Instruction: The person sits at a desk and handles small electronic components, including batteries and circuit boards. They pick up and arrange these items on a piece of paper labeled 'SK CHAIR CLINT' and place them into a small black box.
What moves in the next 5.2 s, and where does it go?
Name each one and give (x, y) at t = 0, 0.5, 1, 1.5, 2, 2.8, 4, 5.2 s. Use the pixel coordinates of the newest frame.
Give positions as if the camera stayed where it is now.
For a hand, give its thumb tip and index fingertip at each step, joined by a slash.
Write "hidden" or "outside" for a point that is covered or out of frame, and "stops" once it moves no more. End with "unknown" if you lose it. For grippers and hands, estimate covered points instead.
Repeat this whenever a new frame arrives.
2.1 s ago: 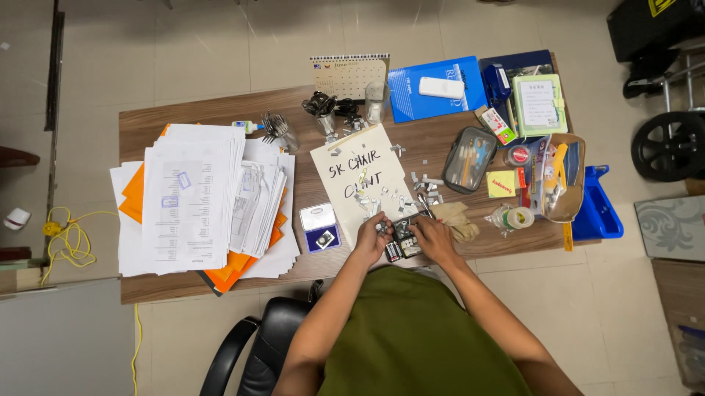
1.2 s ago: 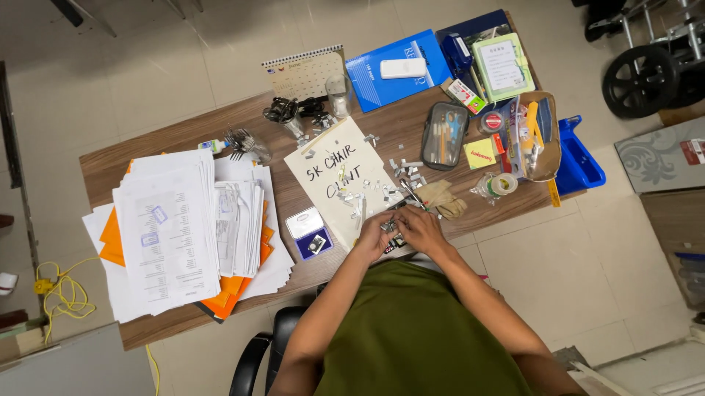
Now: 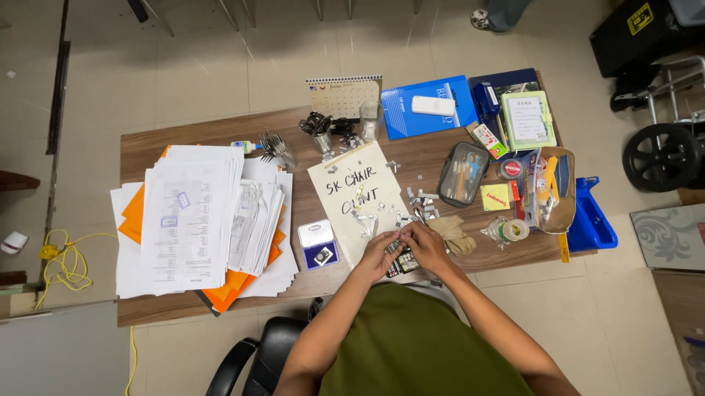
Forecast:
small silver metal component: (395, 244) (395, 245) (386, 241) (410, 224) (411, 228) (408, 231) (408, 238) (404, 245)
left hand: (396, 233)/(398, 233) (393, 240)/(392, 236) (388, 239)/(388, 238) (404, 232)/(414, 221) (416, 224)/(416, 220) (413, 230)/(413, 227) (402, 239)/(410, 238) (410, 247)/(416, 239)
right hand: (402, 236)/(404, 232) (398, 245)/(398, 234) (390, 246)/(392, 238) (416, 214)/(413, 223) (413, 227)/(408, 233) (418, 233)/(422, 228) (415, 234)/(416, 231) (410, 243)/(405, 238)

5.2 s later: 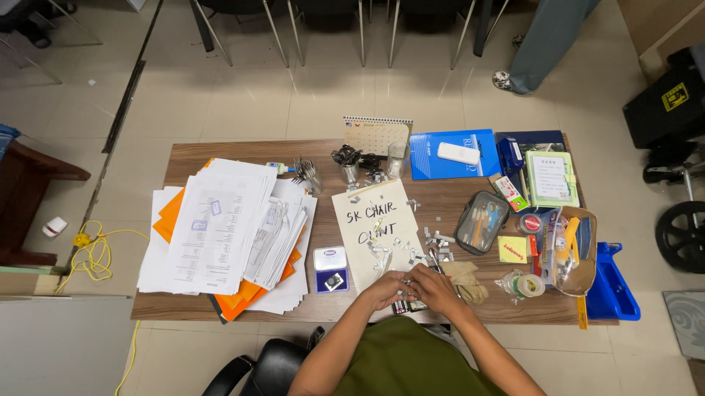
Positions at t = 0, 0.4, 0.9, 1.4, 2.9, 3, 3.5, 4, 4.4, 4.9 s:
small silver metal component: (407, 285) (408, 284) (415, 278) (413, 281) (414, 280) stops
left hand: (412, 288)/(420, 282) (413, 284)/(420, 282) (407, 276)/(412, 275) (411, 281)/(422, 274) stops
right hand: (412, 284)/(408, 277) (417, 284)/(418, 277) (426, 279)/(423, 275) (419, 285)/(417, 275) (425, 279)/(422, 272) (424, 279)/(422, 272) (434, 282)/(427, 273) (420, 282)/(422, 276) (420, 284)/(420, 274) (428, 279)/(427, 272)

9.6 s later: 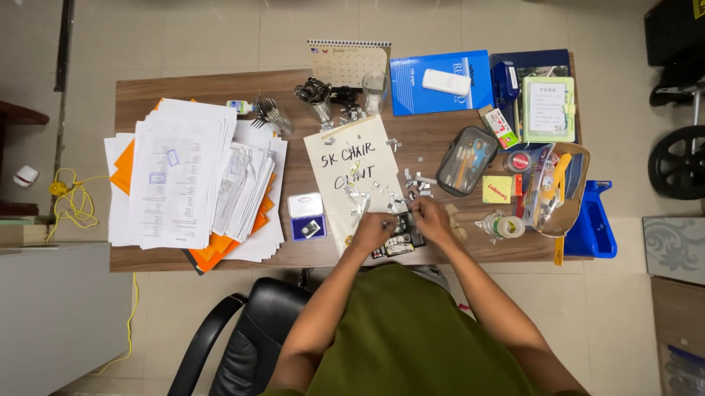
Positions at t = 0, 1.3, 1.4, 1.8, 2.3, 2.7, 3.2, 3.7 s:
left hand: (392, 225)/(397, 220) (358, 202)/(356, 187) (358, 204)/(358, 188) (360, 190)/(358, 178) (372, 188)/(376, 184) (372, 190)/(375, 185) (369, 193)/(372, 190) (370, 184)/(370, 178)
right hand: (416, 210)/(413, 205) (396, 212)/(390, 195) (397, 208)/(385, 194) (379, 178)/(373, 172) (391, 174)/(381, 161) (383, 158)/(379, 141) (391, 160)/(386, 155) (408, 147)/(406, 145)

